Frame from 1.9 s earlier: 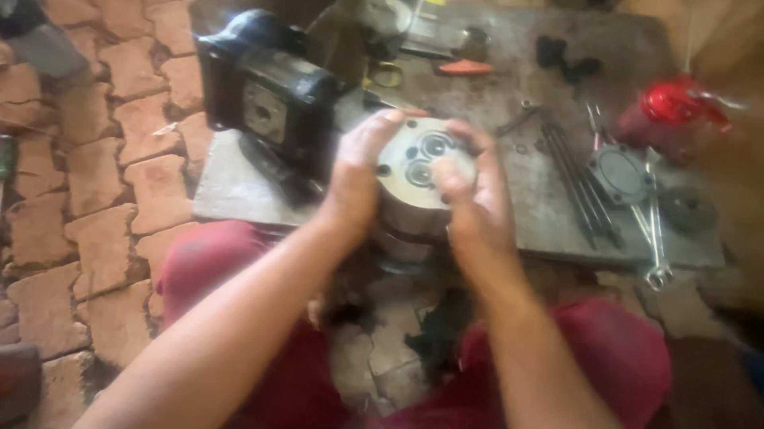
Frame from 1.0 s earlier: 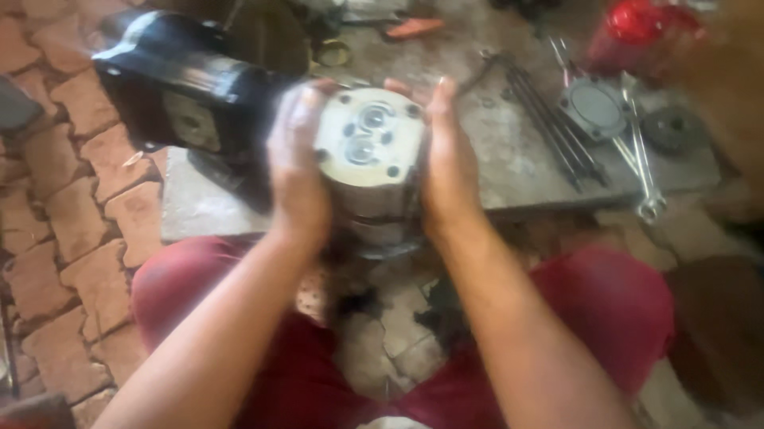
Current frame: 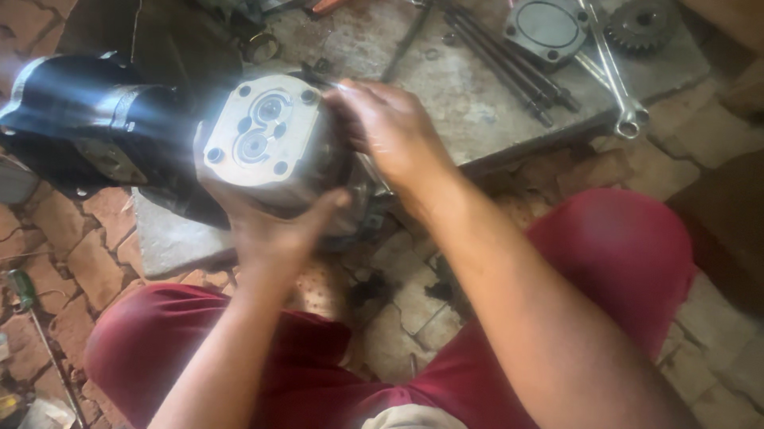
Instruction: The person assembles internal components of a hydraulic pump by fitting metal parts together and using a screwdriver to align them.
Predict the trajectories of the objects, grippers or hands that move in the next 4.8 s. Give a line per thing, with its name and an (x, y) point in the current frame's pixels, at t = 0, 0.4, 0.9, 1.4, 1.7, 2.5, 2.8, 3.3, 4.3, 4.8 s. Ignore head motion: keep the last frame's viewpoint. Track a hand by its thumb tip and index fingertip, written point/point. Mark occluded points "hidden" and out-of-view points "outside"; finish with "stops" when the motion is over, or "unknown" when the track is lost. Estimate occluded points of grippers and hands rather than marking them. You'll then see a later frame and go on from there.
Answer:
silver metal pump housing: (267, 141) (303, 154) (294, 182) (276, 136) (259, 125) (246, 92) (250, 79) (260, 149) (268, 181) (303, 165)
pump base with black plate and gears: (304, 205) (323, 217) (318, 219) (312, 185) (303, 177) (280, 143) (290, 127) (302, 200) (308, 217) (314, 229)
left hand: (343, 199)/(203, 146) (366, 203)/(243, 171) (361, 189)/(239, 152) (334, 182)/(255, 121) (332, 169)/(242, 112) (307, 137)/(267, 106) (317, 122)/(258, 99) (333, 198)/(249, 139) (341, 223)/(254, 161) (339, 230)/(260, 168)
right hand: (351, 90)/(329, 106) outside/(254, 6) (171, 137)/(204, 69) (214, 97)/(243, 74) (209, 93)/(226, 82) (225, 25)/(253, 48) (234, 29)/(245, 48) (227, 125)/(240, 120) (160, 167)/(173, 101) (129, 167)/(120, 111)

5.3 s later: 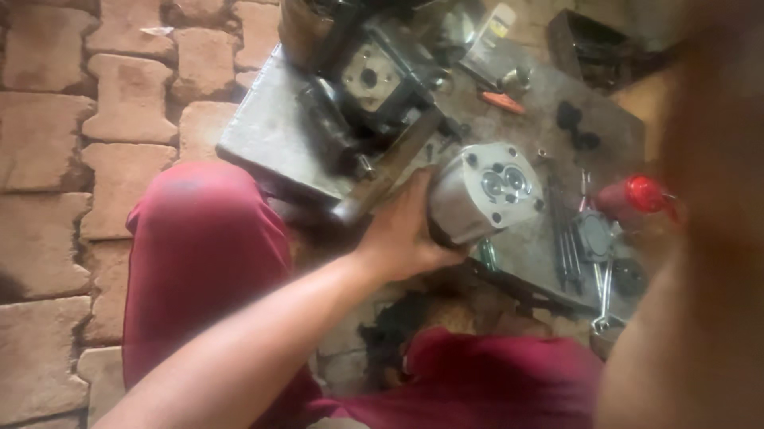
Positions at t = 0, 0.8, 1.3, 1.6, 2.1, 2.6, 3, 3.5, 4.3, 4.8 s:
silver metal pump housing: (485, 192) (484, 204) (483, 202) (467, 207) (482, 192) (491, 197) (484, 191) (483, 186) (471, 185) (468, 187)
pump base with black plate and gears: (444, 238) (452, 242) (444, 245) (442, 242) (447, 240) (463, 243) (461, 243) (459, 238) (452, 234) (448, 240)
yellow-handled screwdriver: hidden hidden hidden hidden hidden hidden hidden hidden (481, 215) (532, 295)
left hand: (461, 260)/(435, 171) (468, 263)/(437, 168) (466, 261)/(447, 173) (468, 261)/(447, 172) (471, 263)/(447, 163) (465, 260)/(459, 162) (468, 257)/(457, 156) (472, 248)/(457, 145) (475, 232)/(449, 152) (464, 257)/(447, 153)
right hand: (505, 89)/(514, 35) (479, 68)/(468, 100) (508, 115)/(511, 81) (465, 109)/(499, 70) (547, 192)/(520, 167) (495, 252)/(522, 172) (482, 251)/(508, 185) (467, 251)/(482, 209) (478, 226)/(487, 213) (549, 330)/(536, 308)

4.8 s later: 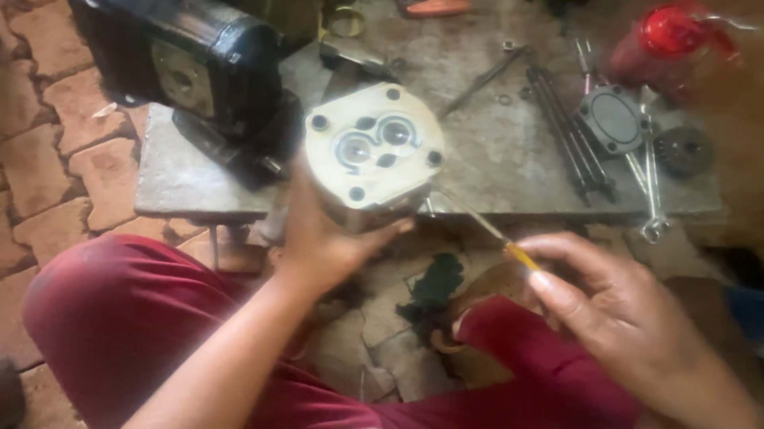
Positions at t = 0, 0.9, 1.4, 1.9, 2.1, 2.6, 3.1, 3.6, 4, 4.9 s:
silver metal pump housing: (371, 153) (367, 144) (370, 152) (371, 150) (368, 150) (358, 148) (366, 143) (383, 115) stops
pump base with black plate and gears: (372, 222) (363, 215) (365, 220) (365, 219) (363, 218) (361, 220) (368, 219) (378, 189) (378, 192) (383, 204)
yellow-handled screwdriver: (507, 245) (409, 236) (411, 241) (441, 258) (502, 241) (469, 140) hidden hidden hidden hidden
left hand: (406, 230)/(322, 127) (402, 222)/(332, 133) (401, 225)/(334, 146) (405, 226)/(332, 135) (404, 226)/(329, 132) (400, 227)/(323, 139) (389, 223)/(334, 125) (384, 188)/(362, 95) (388, 192)/(367, 102) (397, 199)/(350, 98)
right hand: (535, 284)/(519, 258) (409, 257)/(409, 230) (410, 258)/(414, 237) (444, 272)/(454, 264) (492, 239)/(498, 227) (460, 153)/(471, 132) (353, 231)/(385, 82) (387, 158)/(398, 67) (401, 152)/(404, 77) (407, 141)/(415, 77)

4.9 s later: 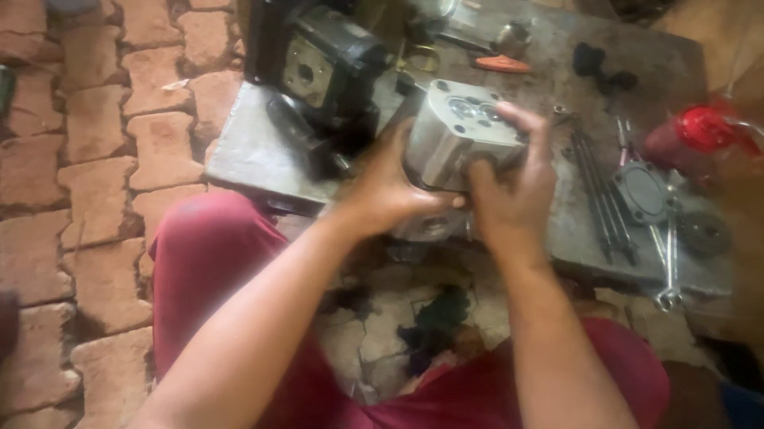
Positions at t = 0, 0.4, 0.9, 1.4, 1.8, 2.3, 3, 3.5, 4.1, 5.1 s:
pump base with black plate and gears: (442, 209) (440, 210) (439, 209) (438, 211) (439, 211) (440, 209) (436, 206) (435, 203) (437, 197) (434, 194)
left hand: (457, 205)/(431, 118) (457, 206)/(425, 114) (459, 204)/(421, 107) (458, 205)/(422, 105) (460, 204)/(423, 106) (458, 203)/(432, 109) (452, 205)/(419, 103) (452, 206)/(423, 113) (452, 206)/(418, 120) (451, 202)/(422, 115)
right hand: (480, 158)/(501, 109) (477, 152)/(501, 112) (478, 154)/(499, 110) (479, 154)/(495, 114) (478, 154)/(493, 111) (456, 168)/(491, 87) (450, 166)/(487, 109) (455, 158)/(487, 108) stops

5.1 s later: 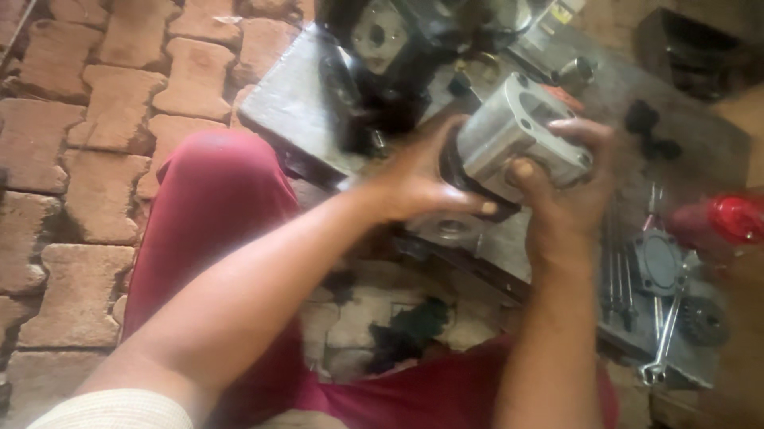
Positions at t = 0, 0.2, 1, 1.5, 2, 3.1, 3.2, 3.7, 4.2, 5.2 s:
silver metal pump housing: (522, 138) (517, 135) (518, 131) (523, 131) (529, 128) (534, 128) (534, 127) (527, 136) (523, 128) (533, 117)
left hand: (487, 213)/(481, 117) (485, 212)/(480, 118) (484, 215)/(474, 117) (485, 219)/(475, 121) (484, 218)/(465, 120) (489, 221)/(475, 126) (486, 220)/(475, 127) (486, 228)/(484, 127) (482, 182)/(481, 125) (483, 177)/(484, 150)
right hand: (513, 166)/(557, 135) (511, 163)/(554, 132) (517, 163)/(562, 132) (525, 163)/(569, 135) (531, 156)/(574, 127) (540, 154)/(587, 127) (536, 150)/(584, 123) (534, 157)/(584, 127) (537, 157)/(585, 121) (549, 148)/(596, 107)

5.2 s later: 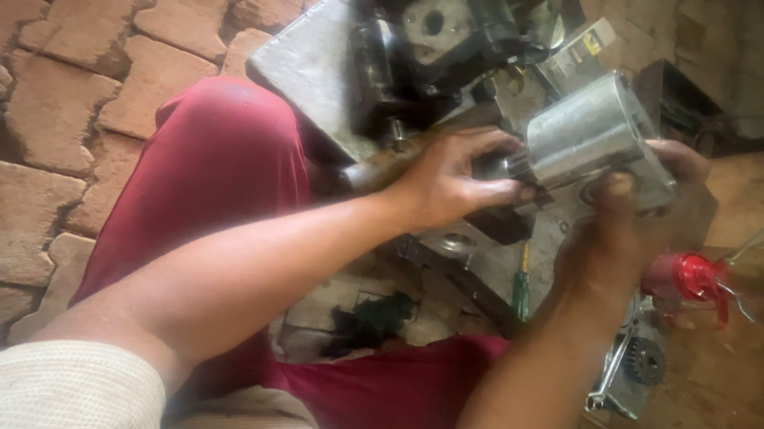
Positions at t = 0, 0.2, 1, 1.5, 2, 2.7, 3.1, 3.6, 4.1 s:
left hand: (517, 190)/(523, 164) (517, 188)/(523, 163) (520, 198)/(523, 155) (523, 199)/(524, 166) (522, 200)/(533, 142) (523, 188)/(539, 150) (524, 197)/(531, 148) (529, 197)/(533, 141) (523, 211)/(529, 150)
right hand: (621, 181)/(654, 150) (618, 182)/(651, 150) (616, 193)/(652, 163) (617, 193)/(656, 167) (613, 191)/(653, 167) (620, 197)/(657, 165) (622, 199)/(672, 166) (603, 193)/(651, 168) (583, 179)/(649, 156)

